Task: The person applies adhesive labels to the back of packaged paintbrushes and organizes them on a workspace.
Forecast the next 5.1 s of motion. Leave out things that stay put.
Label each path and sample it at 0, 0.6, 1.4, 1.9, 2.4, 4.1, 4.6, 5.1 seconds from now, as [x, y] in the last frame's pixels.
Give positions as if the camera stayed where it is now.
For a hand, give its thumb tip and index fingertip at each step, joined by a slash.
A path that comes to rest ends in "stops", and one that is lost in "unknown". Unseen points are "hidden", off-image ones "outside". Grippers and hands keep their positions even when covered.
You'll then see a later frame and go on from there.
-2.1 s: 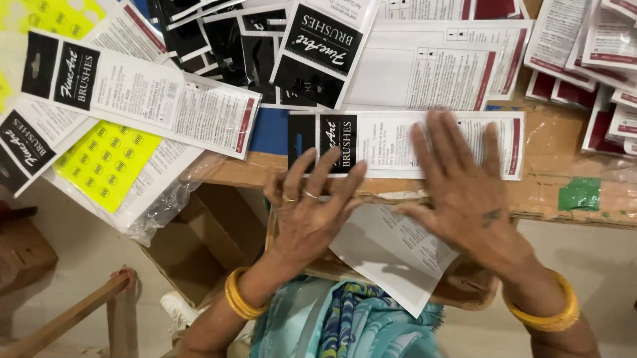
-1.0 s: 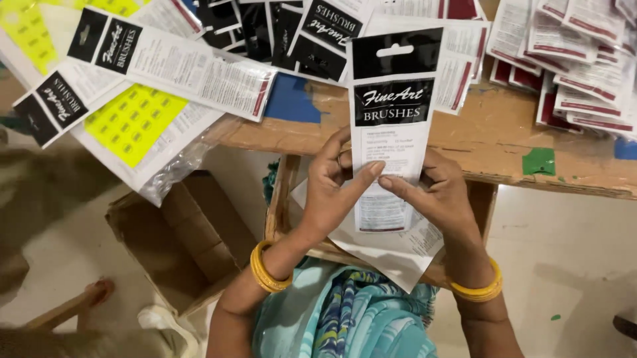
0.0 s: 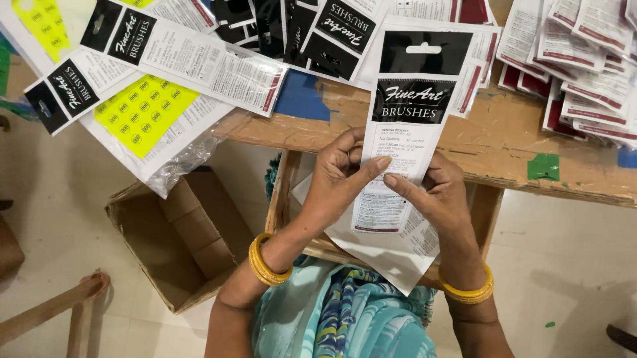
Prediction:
FineArt brush packet: [406, 132] [404, 136] [412, 124] [417, 118] [415, 113] [409, 109] stops
left hand: [384, 161]/[385, 134] [381, 158]/[386, 146] [386, 145]/[393, 137] [390, 139]/[397, 128] [388, 139]/[396, 121] [380, 145]/[388, 122] stops
right hand: [389, 181]/[392, 160] [386, 184]/[389, 165] [399, 210]/[405, 177] [461, 195]/[476, 181] [461, 200]/[480, 189] [572, 281]/[604, 264] [525, 278]/[540, 262] unknown

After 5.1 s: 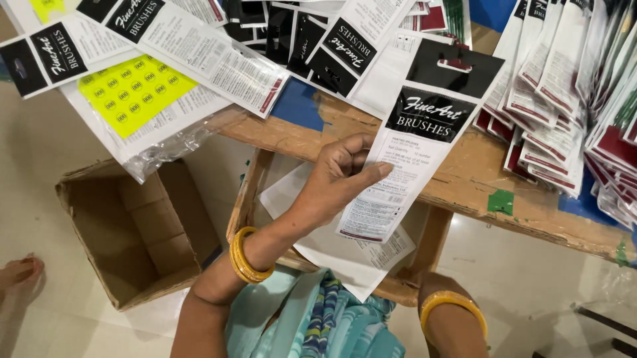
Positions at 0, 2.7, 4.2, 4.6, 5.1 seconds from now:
FineArt brush packet: [414, 143] [403, 142] [388, 111] [382, 114] [309, 102]
left hand: [386, 170]/[394, 149] outside [356, 156]/[348, 117] [367, 151]/[364, 142] [314, 148]/[309, 132]

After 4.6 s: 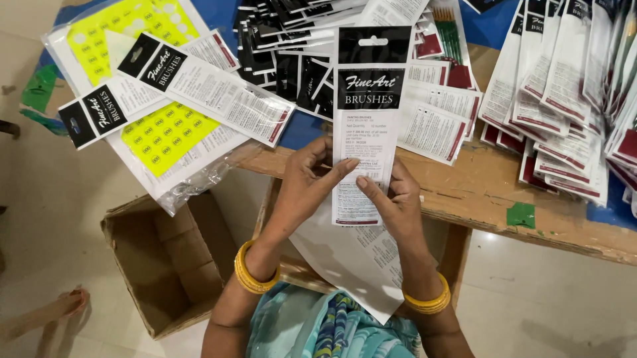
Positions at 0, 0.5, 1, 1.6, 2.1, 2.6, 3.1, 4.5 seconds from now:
FineArt brush packet: [366, 127] [297, 122] [132, 141] [154, 87] [145, 88] [175, 86] [179, 98] [204, 82]
FineArt brush packet: [410, 125] [410, 125] [393, 104] [391, 124] [377, 139] [380, 148] [375, 146] [376, 152]
left hand: [353, 162]/[351, 154] [304, 162]/[300, 149] [153, 146]/[132, 136] [162, 109]/[165, 96] [162, 104]/[168, 86] [176, 87]/[191, 83] [181, 112]/[163, 100] [220, 129]/[210, 107]
right hand: [362, 181]/[366, 160] [420, 212]/[421, 206] [394, 140]/[405, 104] [414, 156]/[407, 113] [417, 180]/[408, 151] [414, 164]/[407, 147] [413, 160]/[406, 145] [416, 166]/[410, 149]

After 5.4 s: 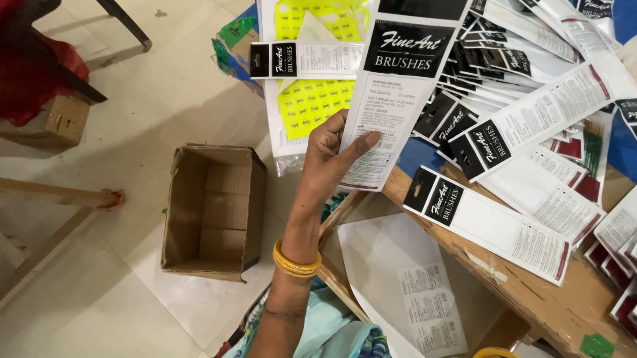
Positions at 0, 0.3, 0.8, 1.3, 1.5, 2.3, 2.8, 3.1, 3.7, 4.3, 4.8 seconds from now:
FineArt brush packet: [396, 89] [406, 91] [317, 27] [329, 63] stops
FineArt brush packet: [488, 225] [488, 225] [488, 225] [506, 238] [517, 237] [523, 233] stops
white backing sheet of printed labels: [401, 286] [401, 286] [401, 286] [401, 286] [420, 301] [399, 284] [404, 283] stops
left hand: [376, 138]/[377, 116] [383, 139]/[384, 124] [341, 60]/[333, 41] [404, 213]/[410, 206] [407, 258]/[409, 244] [429, 254]/[426, 218] [442, 265]/[437, 245] [447, 267]/[447, 251] [445, 267]/[445, 249] [442, 251]/[446, 240] [414, 292]/[440, 245]

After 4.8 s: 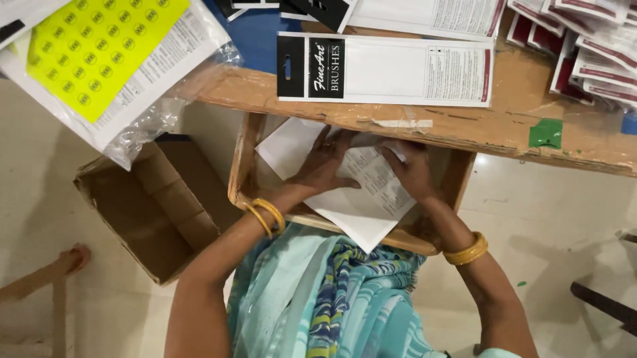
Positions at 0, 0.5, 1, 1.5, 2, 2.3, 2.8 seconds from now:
FineArt brush packet: [384, 70] [384, 70] [384, 70] [384, 70] [384, 70] [402, 79] [401, 78]
white backing sheet of printed labels: [343, 181] [348, 182] [370, 189] stops
white printed adhesive label: [383, 147] [409, 221] [420, 124] [425, 110] [411, 89] [404, 83] [399, 82]
left hand: [358, 184]/[355, 125] [357, 204]/[367, 150] [394, 155]/[388, 99] [382, 123]/[376, 106] [374, 109]/[366, 78] [365, 90]/[333, 38] [364, 88]/[329, 38]
right hand: [384, 151]/[383, 142] [427, 205]/[436, 202] [469, 128]/[488, 127] [467, 119]/[492, 101] [448, 96]/[457, 94] [431, 90]/[442, 87] [427, 90]/[436, 89]

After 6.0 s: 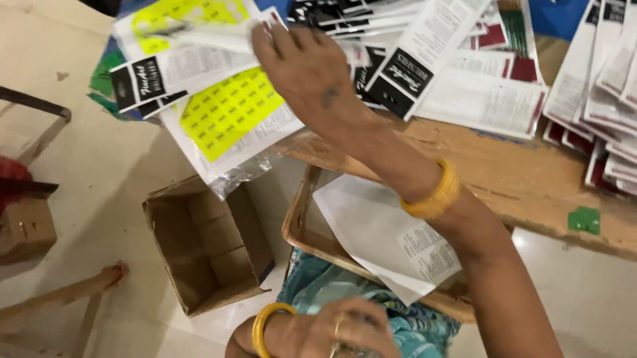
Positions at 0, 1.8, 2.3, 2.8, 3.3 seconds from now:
FineArt brush packet: [224, 38] [262, 87] stops
FineArt brush packet: [458, 97] [441, 126] [452, 154] [463, 145] [443, 144]
right hand: [278, 62]/[257, 30] [429, 160]/[444, 126] [319, 152]/[305, 128] [368, 142]/[355, 112] [427, 241]/[444, 219]

